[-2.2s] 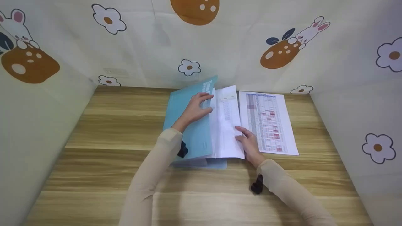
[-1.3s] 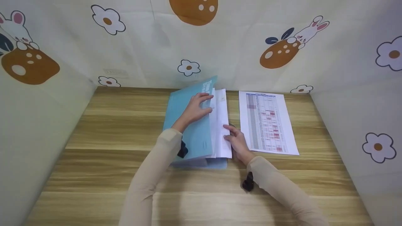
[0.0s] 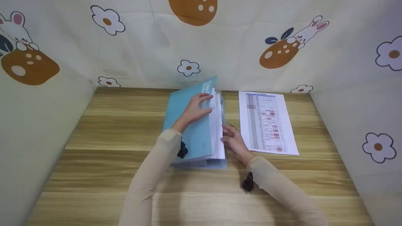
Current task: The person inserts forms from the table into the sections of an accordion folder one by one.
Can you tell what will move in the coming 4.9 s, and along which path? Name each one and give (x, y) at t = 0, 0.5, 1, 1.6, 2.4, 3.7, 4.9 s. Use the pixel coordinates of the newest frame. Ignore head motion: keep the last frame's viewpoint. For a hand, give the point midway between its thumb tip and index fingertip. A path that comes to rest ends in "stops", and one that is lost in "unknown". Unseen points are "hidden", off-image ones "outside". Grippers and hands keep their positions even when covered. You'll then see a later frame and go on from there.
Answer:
right hand: (220, 134) (216, 135) (215, 136) (226, 132) (280, 124) (286, 126) (292, 125)

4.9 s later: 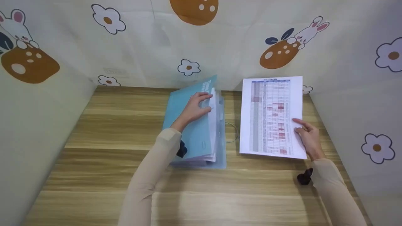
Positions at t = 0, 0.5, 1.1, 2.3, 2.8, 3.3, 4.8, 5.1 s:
white form with red and gray table: (272, 117) (269, 117) (265, 121) (256, 129) (256, 131) (256, 132) (237, 128) (235, 125)
right hand: (291, 126) (286, 130) (280, 135) (274, 141) (274, 143) (273, 143) (255, 136) (252, 133)

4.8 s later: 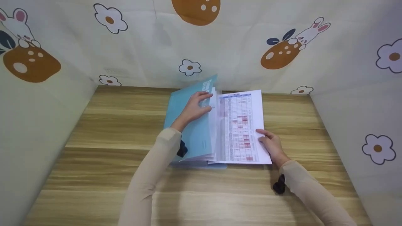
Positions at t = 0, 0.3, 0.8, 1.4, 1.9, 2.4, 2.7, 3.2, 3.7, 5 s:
white form with red and gray table: (238, 128) (236, 125) (232, 126) (229, 125) (228, 126) (226, 126) (224, 127) (223, 129) (223, 129) (217, 130)
right hand: (256, 137) (253, 133) (246, 134) (236, 133) (230, 133) (225, 134) (221, 134) (224, 131) (225, 136) (218, 137)

